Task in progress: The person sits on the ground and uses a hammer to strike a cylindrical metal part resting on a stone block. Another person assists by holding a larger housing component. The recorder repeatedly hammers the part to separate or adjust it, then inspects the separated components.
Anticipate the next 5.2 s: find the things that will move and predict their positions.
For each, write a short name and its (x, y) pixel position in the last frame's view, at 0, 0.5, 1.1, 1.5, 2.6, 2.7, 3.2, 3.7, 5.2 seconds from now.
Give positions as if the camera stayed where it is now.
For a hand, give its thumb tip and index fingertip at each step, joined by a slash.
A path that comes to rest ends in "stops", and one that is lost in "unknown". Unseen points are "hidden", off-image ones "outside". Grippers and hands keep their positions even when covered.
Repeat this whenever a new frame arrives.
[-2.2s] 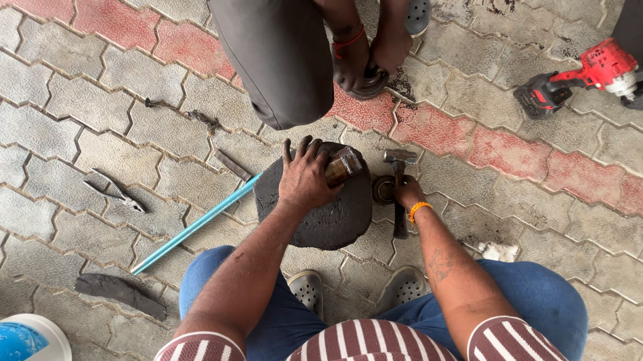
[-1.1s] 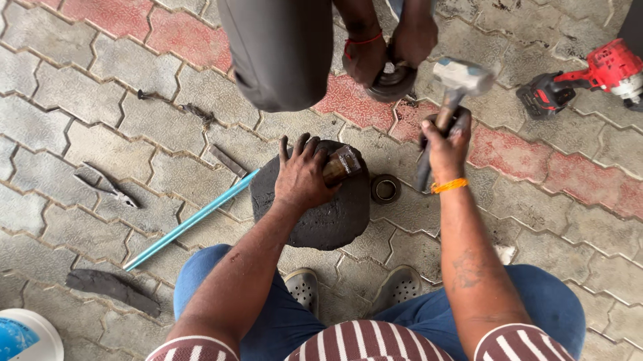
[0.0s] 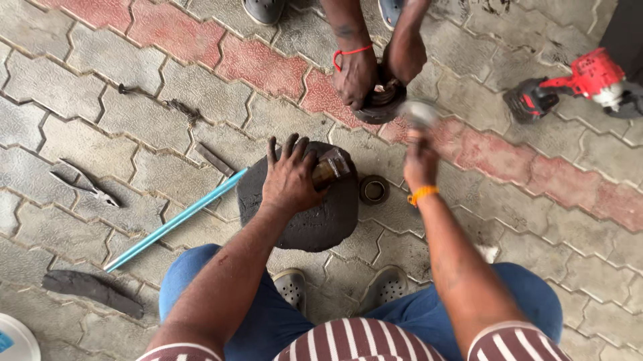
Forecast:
small sledgehammer with steel head: (419, 138) (508, 119) (521, 93) (413, 162) (603, 117) (579, 145) (488, 76) (406, 174) (405, 161)
right hand: (423, 112)/(416, 126) (489, 129)/(456, 129) (496, 117)/(479, 122) (414, 131)/(403, 153) (609, 121)/(566, 109) (548, 121)/(519, 114) (484, 97)/(463, 114) (407, 121)/(402, 152) (400, 134)/(394, 158)

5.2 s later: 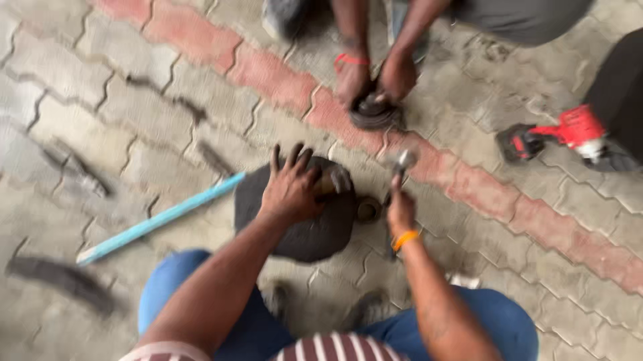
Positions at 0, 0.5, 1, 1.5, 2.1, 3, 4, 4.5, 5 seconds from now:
small sledgehammer with steel head: (398, 186) (558, 197) (473, 146) (442, 142) (416, 145) (421, 153) (374, 153) (382, 152) (423, 169)
left hand: (324, 207)/(317, 167) (322, 207)/(315, 166) (324, 206)/(316, 166) (326, 206)/(319, 167) (329, 203)/(322, 164) (330, 202)/(321, 161) (332, 195)/(318, 154) stops
right hand: (396, 159)/(388, 181) (561, 202)/(518, 179) (476, 165)/(442, 168) (451, 153)/(423, 166) (423, 152)/(401, 172) (421, 155)/(406, 173) (372, 141)/(372, 167) (381, 136)/(375, 162) (409, 147)/(398, 155)

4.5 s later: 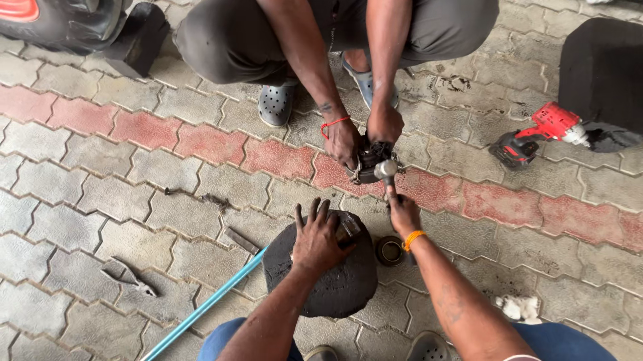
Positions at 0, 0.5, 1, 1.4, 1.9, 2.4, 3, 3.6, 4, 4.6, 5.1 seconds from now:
small sledgehammer with steel head: (392, 195) (433, 198) (479, 155) (398, 222) (445, 204) (458, 149) (405, 179) (395, 212) (531, 217) (476, 169) (398, 210)
right hand: (386, 181)/(389, 205) (412, 182)/(406, 193) (449, 179)/(443, 181) (388, 198)/(390, 217) (414, 191)/(405, 202) (453, 175)/(435, 183) (408, 180)/(407, 200) (386, 199)/(392, 218) (452, 187)/(438, 197) (452, 187)/(434, 184) (391, 195)/(393, 202)

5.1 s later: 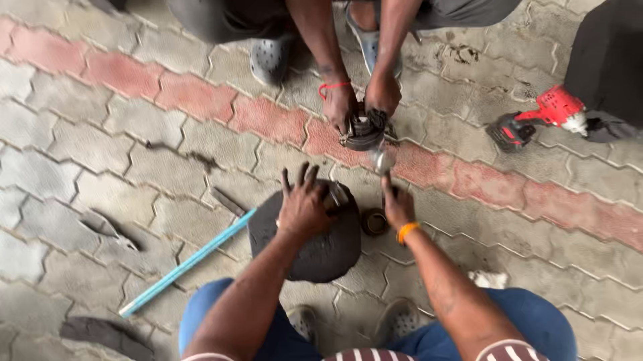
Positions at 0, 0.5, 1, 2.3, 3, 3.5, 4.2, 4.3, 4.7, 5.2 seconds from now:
small sledgehammer with steel head: (387, 183) (375, 172) (395, 198) (391, 218) (390, 220) (391, 222) (392, 219) (391, 217) (383, 209) (385, 181)
left hand: (341, 217)/(325, 188) (341, 218)/(325, 189) (344, 213)/(326, 185) (344, 216)/(328, 181) (344, 216)/(328, 183) (343, 216)/(328, 181) (351, 216)/(338, 170) stops
right hand: (381, 168)/(382, 175) (373, 166)/(374, 181) (378, 187)/(382, 204) (369, 204)/(367, 209) (368, 209)/(371, 217) (367, 214)/(371, 219) (377, 201)/(370, 205) (376, 199)/(370, 205) (366, 192)/(365, 204) (372, 198)/(386, 180)

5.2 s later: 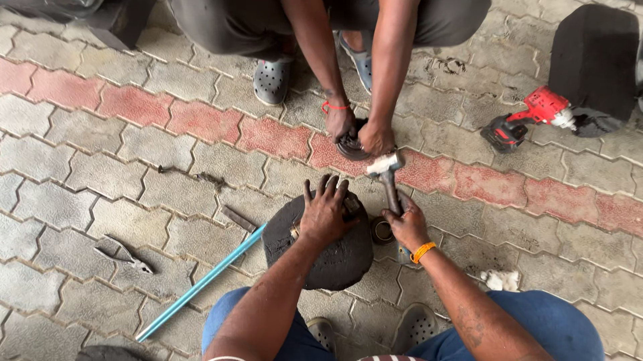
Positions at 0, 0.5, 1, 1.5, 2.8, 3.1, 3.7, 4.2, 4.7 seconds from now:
small sledgehammer with steel head: (390, 188) (419, 180) (406, 178) (566, 149) (489, 136) (409, 181) (510, 184) (515, 123) (412, 193)
right hand: (379, 205)/(391, 186) (402, 188)/(409, 197) (389, 165)/(397, 182) (498, 139)/(481, 150) (453, 145)/(463, 156) (410, 170)/(411, 175) (447, 159)/(444, 163) (460, 143)/(459, 142) (398, 188)/(401, 194)

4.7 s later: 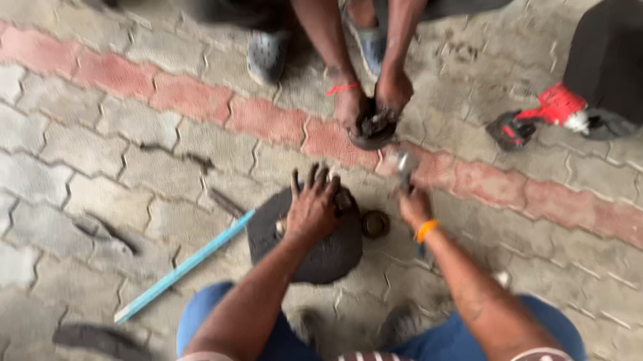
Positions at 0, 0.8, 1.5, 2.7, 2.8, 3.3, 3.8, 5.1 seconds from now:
small sledgehammer with steel head: (407, 187) (422, 161) (418, 163) (454, 173) (443, 154) (476, 204) (454, 202) (430, 189)
right hand: (392, 180)/(395, 186) (402, 159)/(412, 171) (399, 159)/(406, 169) (422, 150)/(424, 159) (412, 154)/(419, 161) (455, 201)/(463, 207) (435, 201)/(444, 211) (408, 185)/(416, 194)

